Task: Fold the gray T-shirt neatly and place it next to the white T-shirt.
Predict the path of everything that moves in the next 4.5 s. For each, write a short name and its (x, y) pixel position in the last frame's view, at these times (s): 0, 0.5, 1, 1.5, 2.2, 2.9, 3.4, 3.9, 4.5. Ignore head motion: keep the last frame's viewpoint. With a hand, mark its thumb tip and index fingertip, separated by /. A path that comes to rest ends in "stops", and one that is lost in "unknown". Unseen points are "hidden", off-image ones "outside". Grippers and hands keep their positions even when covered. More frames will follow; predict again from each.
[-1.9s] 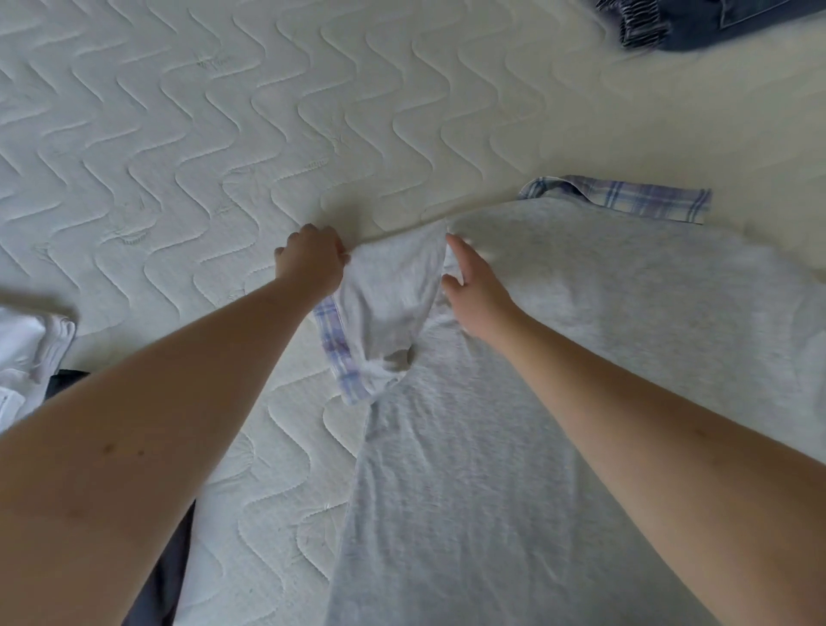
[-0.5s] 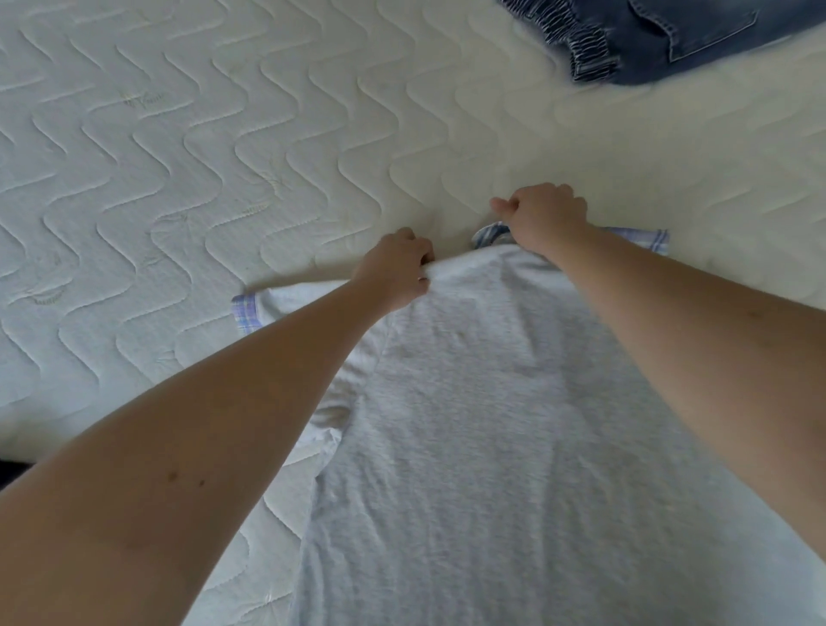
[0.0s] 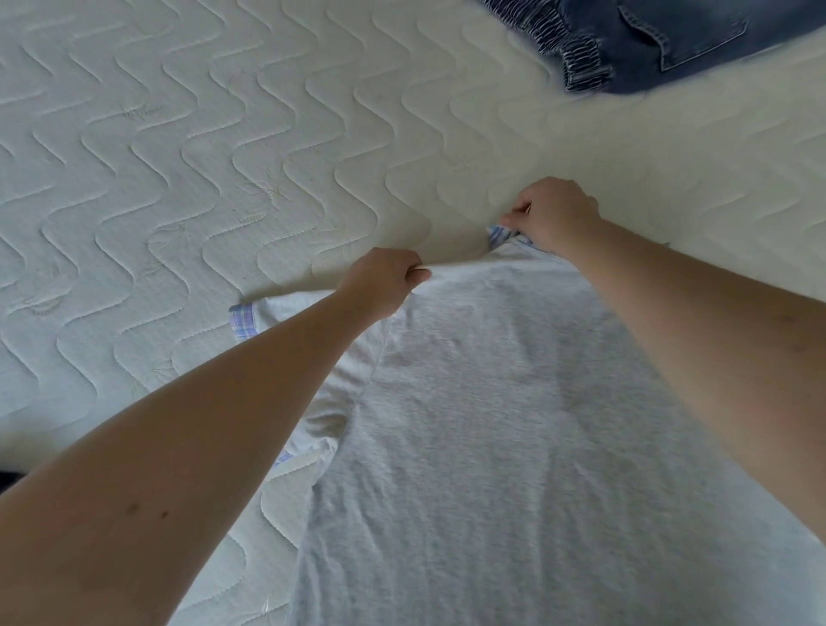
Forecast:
gray T-shirt with plaid trim: (568, 529) (559, 528) (553, 526) (556, 526) (556, 538) (562, 541) (585, 527) (587, 496) (578, 490)
left hand: (426, 263)/(405, 282) (421, 274)/(409, 267) (412, 259)/(387, 265) (397, 273)/(358, 288) (328, 324)/(316, 319) (374, 315)/(378, 330) (516, 337)/(528, 351) (456, 279)/(458, 273) (425, 257)/(414, 253)
right hand: (499, 214)/(517, 224) (480, 222)/(480, 210) (462, 251)/(470, 240) (442, 311)/(455, 267) (445, 307)/(440, 276) (471, 260)/(452, 256) (525, 265)/(490, 271) (497, 342)/(514, 356) (521, 353)/(541, 347)

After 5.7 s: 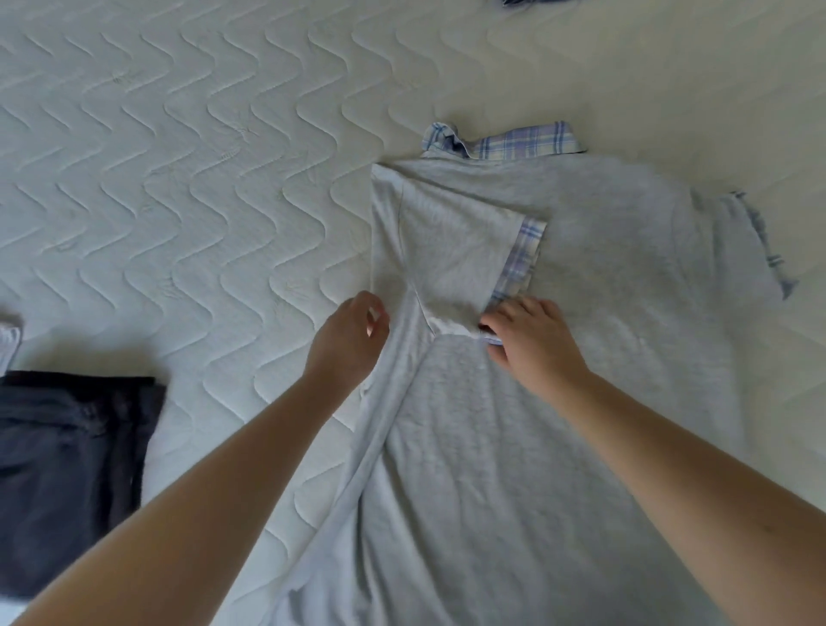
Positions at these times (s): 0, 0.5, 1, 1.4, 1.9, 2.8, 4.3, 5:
gray T-shirt with plaid trim: (536, 381) (554, 389) (549, 396) (553, 397) (546, 406) (541, 420) (558, 386) (552, 385)
left hand: (385, 313)/(382, 314) (348, 515)/(327, 492) (393, 581)/(389, 553) (364, 602)/(363, 573) (348, 623)/(351, 595) outside/(344, 625) (373, 304)/(368, 307) (371, 176)/(386, 156)
right hand: (495, 344)/(492, 328) (400, 413)/(406, 392) (373, 471)/(384, 474) (422, 532)/(422, 523) (413, 599)/(404, 605) outside (441, 336)/(436, 308) (458, 266)/(460, 241)

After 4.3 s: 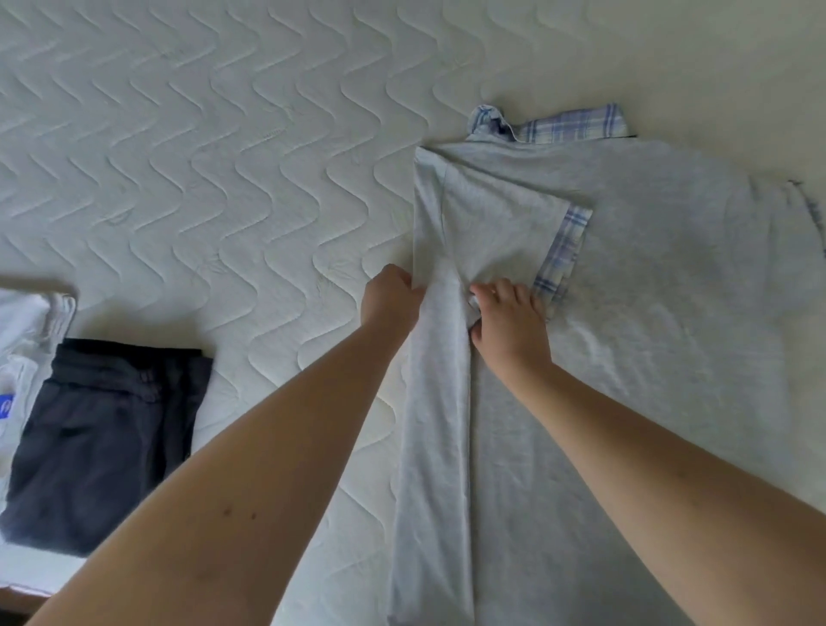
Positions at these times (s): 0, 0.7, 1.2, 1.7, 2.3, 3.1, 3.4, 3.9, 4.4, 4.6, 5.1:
gray T-shirt with plaid trim: (594, 374) (587, 378) (591, 375) (591, 372) (589, 349) (586, 380) (592, 384) (592, 379) (590, 385) stops
left hand: (414, 287)/(408, 290) (414, 159)/(430, 139) (423, 150)/(418, 151) (432, 146)/(423, 142) (423, 323)/(406, 330) (380, 505)/(409, 521) (397, 554)/(415, 561) (405, 603)/(406, 584) (415, 600)/(394, 597) (450, 554)/(439, 544) (635, 389)/(632, 356)
right hand: (481, 320)/(477, 292) (501, 251)/(503, 226) (502, 197)/(526, 201) (538, 197)/(542, 183) (464, 371)/(479, 359) (417, 541)/(418, 531) (431, 593)/(425, 588) (462, 605)/outside (491, 589)/(507, 601) (549, 522)/(553, 531) (715, 390)/(712, 380)

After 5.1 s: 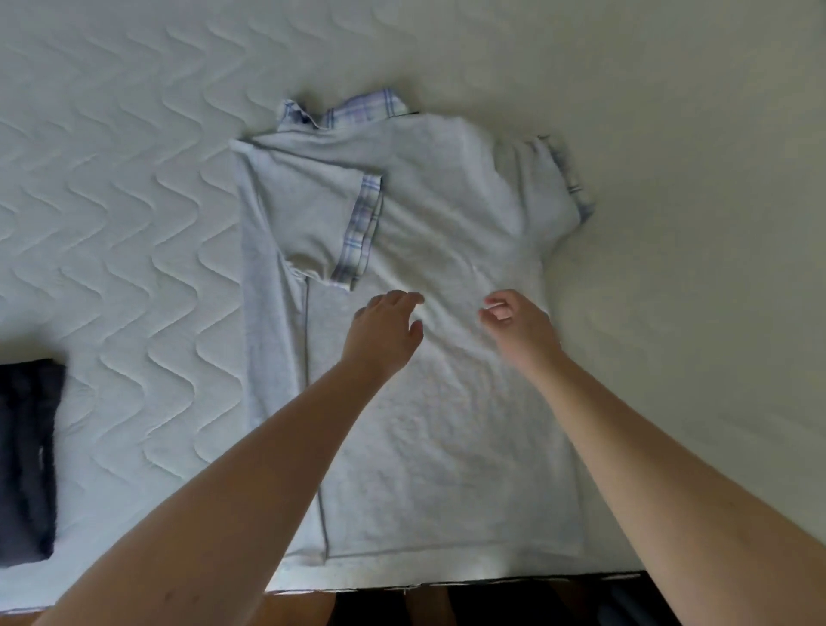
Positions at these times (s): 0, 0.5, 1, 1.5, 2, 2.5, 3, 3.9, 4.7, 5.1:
gray T-shirt with plaid trim: (407, 329) (404, 337) (404, 325) (417, 309) (412, 307) (400, 307) stops
left hand: (418, 320)/(420, 295) (476, 253)/(480, 213) (483, 246)/(492, 210) (485, 131)/(473, 152) (493, 161)/(500, 172) (474, 136)/(487, 118) (493, 139)/(482, 135) (496, 139)/(494, 146) (502, 136)/(499, 143) (505, 141)/(502, 146)
right hand: (482, 310)/(484, 304) (561, 226)/(580, 235) (581, 197)/(579, 207) (524, 230)/(504, 211) (508, 222)/(542, 189) (581, 183)/(567, 173) (585, 207)/(593, 192) (543, 209)/(545, 210) (590, 243)/(591, 255) (589, 180)/(614, 179)

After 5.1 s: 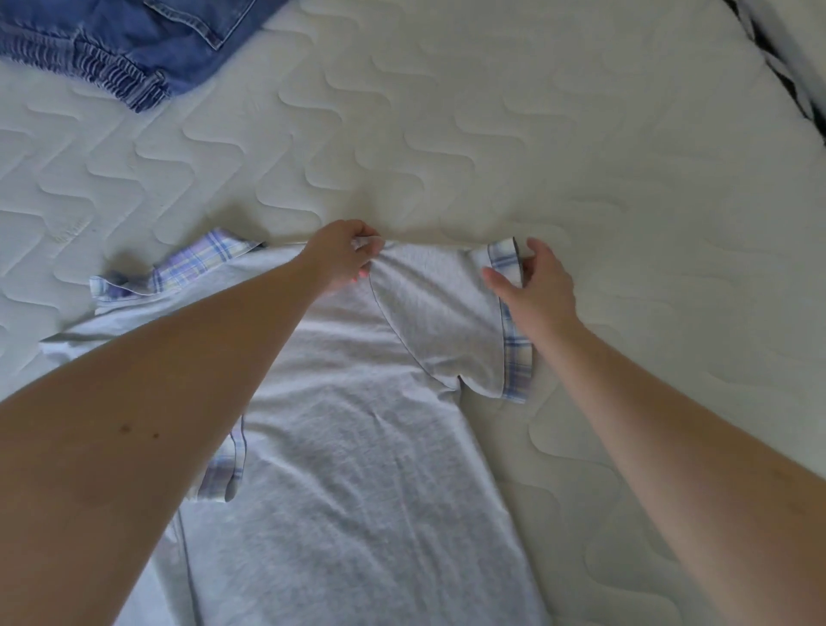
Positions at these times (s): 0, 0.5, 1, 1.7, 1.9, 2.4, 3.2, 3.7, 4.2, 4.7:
gray T-shirt with plaid trim: (297, 484) (305, 478) (294, 489) (258, 494) (257, 489) (262, 486) (292, 519) (300, 539) (298, 574) (299, 599)
left hand: (377, 241)/(377, 245) (367, 240)/(374, 240) (337, 238)/(351, 238) (275, 307)/(300, 260) (284, 293)/(299, 257) (321, 251)/(326, 243) (397, 477)/(405, 493) (481, 564)/(474, 538) outside/(463, 608) outside
right hand: (486, 268)/(519, 250) (493, 259)/(528, 284) (468, 316)/(493, 316) (288, 433)/(272, 413) (284, 433)/(268, 410) (288, 415)/(300, 412) (451, 548)/(438, 489) outside outside outside

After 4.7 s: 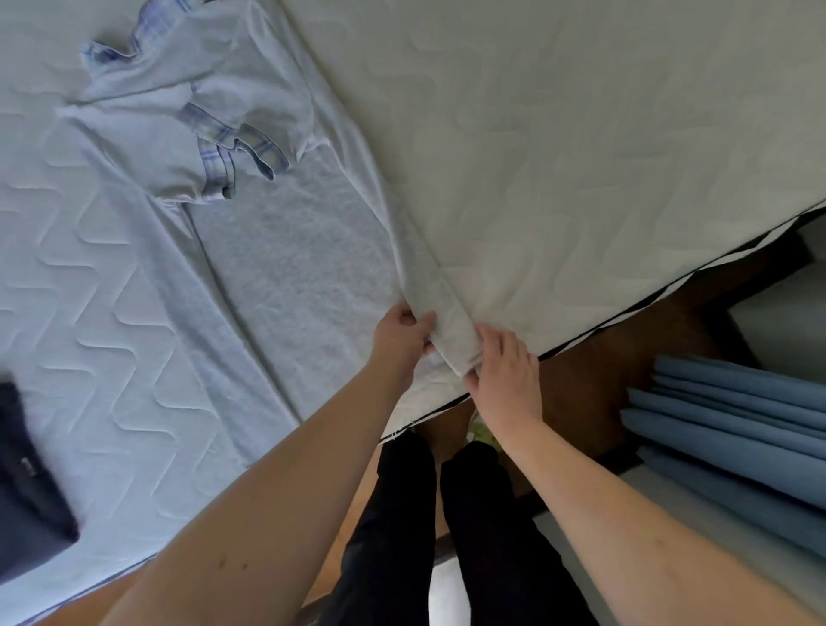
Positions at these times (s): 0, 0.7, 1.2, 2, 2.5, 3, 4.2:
gray T-shirt with plaid trim: (284, 219) (275, 219) (276, 219) (273, 219) stops
left hand: (431, 315)/(427, 311) (424, 338)/(413, 349) (363, 212)/(369, 220) (377, 221)/(379, 230) (394, 296)/(393, 299) (391, 320)/(384, 322) (239, 156)/(246, 178)
right hand: (468, 372)/(480, 329) (473, 358)/(484, 362) (470, 370)/(471, 344) (464, 359)/(479, 354) (459, 363)/(473, 366) (457, 359)/(470, 364) (349, 246)/(349, 210)

